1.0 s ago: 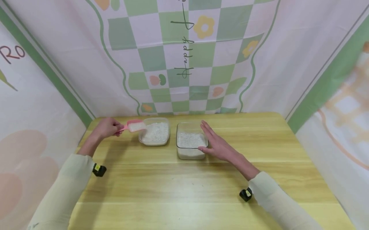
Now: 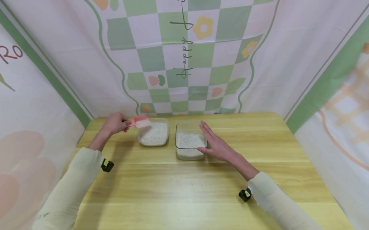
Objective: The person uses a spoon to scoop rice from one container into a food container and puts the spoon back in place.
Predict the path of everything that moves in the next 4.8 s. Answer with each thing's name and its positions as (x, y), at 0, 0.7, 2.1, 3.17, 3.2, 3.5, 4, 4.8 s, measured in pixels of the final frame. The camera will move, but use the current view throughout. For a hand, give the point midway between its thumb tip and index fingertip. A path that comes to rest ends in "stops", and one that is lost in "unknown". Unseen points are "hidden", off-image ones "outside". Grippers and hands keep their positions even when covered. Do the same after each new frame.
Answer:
pink plastic scoop: (140, 122) (142, 127) (143, 126) (190, 138) (191, 138) (193, 142) (192, 139) (184, 136)
left hand: (137, 126) (139, 130) (139, 128) (193, 134) (193, 134) (196, 136) (191, 134) (177, 134)

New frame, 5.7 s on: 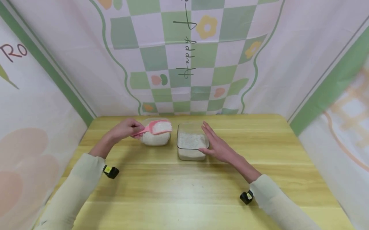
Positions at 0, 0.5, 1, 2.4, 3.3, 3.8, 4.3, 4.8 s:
pink plastic scoop: (158, 128) (147, 131) (147, 131) (150, 123) (147, 121) (144, 120) (159, 120) (183, 135)
left hand: (148, 131) (142, 133) (142, 132) (147, 124) (144, 123) (141, 122) (155, 122) (184, 128)

